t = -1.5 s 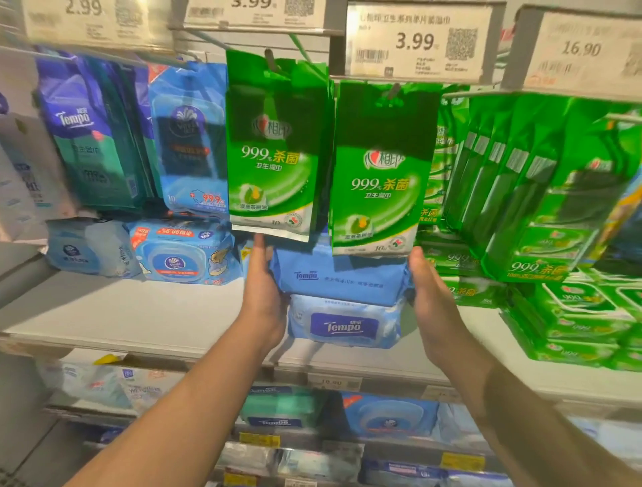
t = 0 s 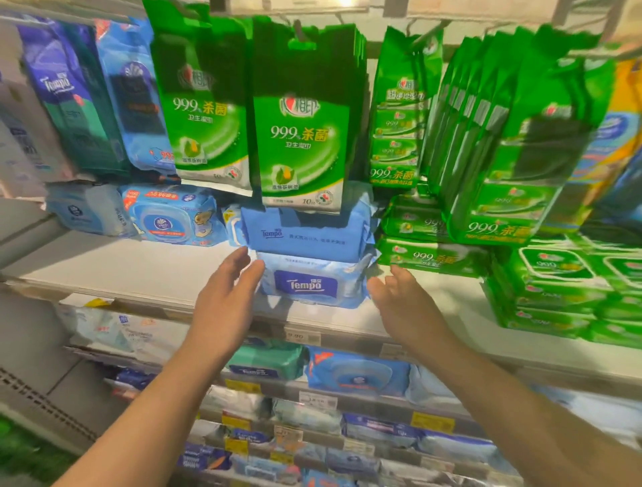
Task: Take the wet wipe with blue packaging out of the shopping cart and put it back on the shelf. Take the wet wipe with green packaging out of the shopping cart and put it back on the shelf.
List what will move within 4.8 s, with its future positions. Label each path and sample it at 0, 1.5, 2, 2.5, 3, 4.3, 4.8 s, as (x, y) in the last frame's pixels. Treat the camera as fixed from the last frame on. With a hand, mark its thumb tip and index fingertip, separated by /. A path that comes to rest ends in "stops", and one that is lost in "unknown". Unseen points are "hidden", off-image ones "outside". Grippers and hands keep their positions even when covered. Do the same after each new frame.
left hand: (257, 260)/(248, 245) outside unknown
right hand: (370, 281)/(384, 266) outside outside outside outside outside outside

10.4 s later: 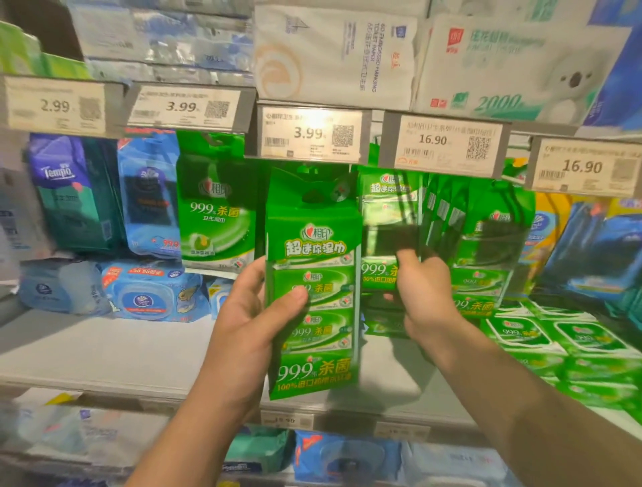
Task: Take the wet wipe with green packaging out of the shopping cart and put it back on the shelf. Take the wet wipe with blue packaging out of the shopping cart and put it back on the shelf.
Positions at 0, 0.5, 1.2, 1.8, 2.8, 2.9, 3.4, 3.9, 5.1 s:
green hanging mini wet wipe multipack: (389, 223) (386, 225) (388, 195) (388, 195) (388, 195) (388, 195) hidden hidden hidden
green hanging mini wet wipe multipack: (314, 281) (315, 283) (358, 290) (441, 260) (409, 246) (408, 246) (396, 239) (400, 243) hidden
left hand: (305, 299)/(302, 259) (307, 298)/(303, 258) (357, 293)/(340, 265) (422, 255)/(407, 228) (396, 276)/(362, 242) (396, 280)/(358, 240) (394, 291)/(359, 246) (387, 363)/(351, 314) unknown
right hand: (402, 245)/(401, 252) (396, 250)/(400, 250) (409, 281)/(380, 286) (457, 267)/(429, 272) (411, 266)/(412, 267) (409, 264)/(415, 263) (392, 256)/(401, 275) (364, 336)/(380, 320) unknown

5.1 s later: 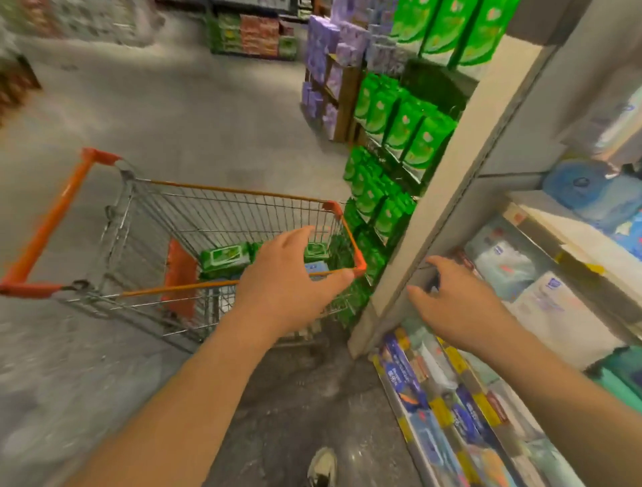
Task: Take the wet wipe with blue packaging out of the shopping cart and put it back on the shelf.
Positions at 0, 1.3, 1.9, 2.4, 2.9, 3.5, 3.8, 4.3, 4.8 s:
large light blue Vinda wet wipe packs: hidden (280, 275) (280, 275) (280, 275) (280, 275) (273, 285) (273, 284) (265, 258) (261, 182)
left hand: (351, 264)/(311, 219) (246, 195)/(229, 182) (267, 235)/(256, 238) (271, 263)/(260, 280) (272, 257)/(269, 279) (262, 270)/(267, 286) (258, 270)/(266, 282) (254, 244)/(260, 256) (253, 174)/(258, 179)
right hand: (400, 282)/(420, 259) (291, 195)/(302, 184) (304, 233)/(311, 232) (292, 258)/(301, 262) (277, 263)/(292, 268) (269, 275)/(293, 269) (267, 273)/(289, 277) (259, 241)/(274, 251) (258, 181)/(269, 169)

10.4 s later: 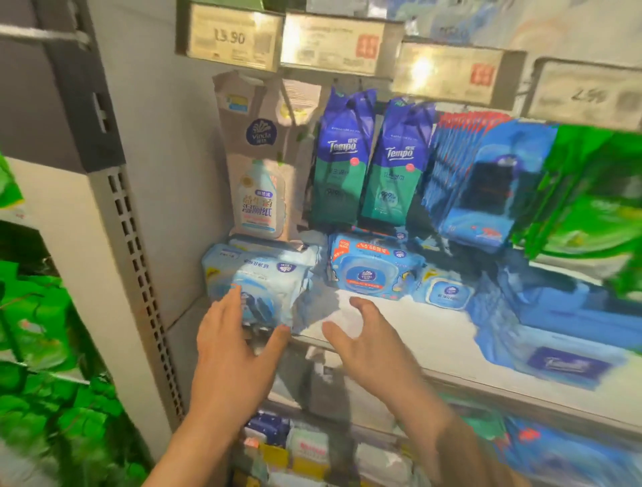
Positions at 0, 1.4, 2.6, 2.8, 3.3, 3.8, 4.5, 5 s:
left hand: (286, 324)/(240, 289) outside outside outside outside outside outside outside
right hand: (328, 322)/(350, 298) outside outside outside outside outside outside outside

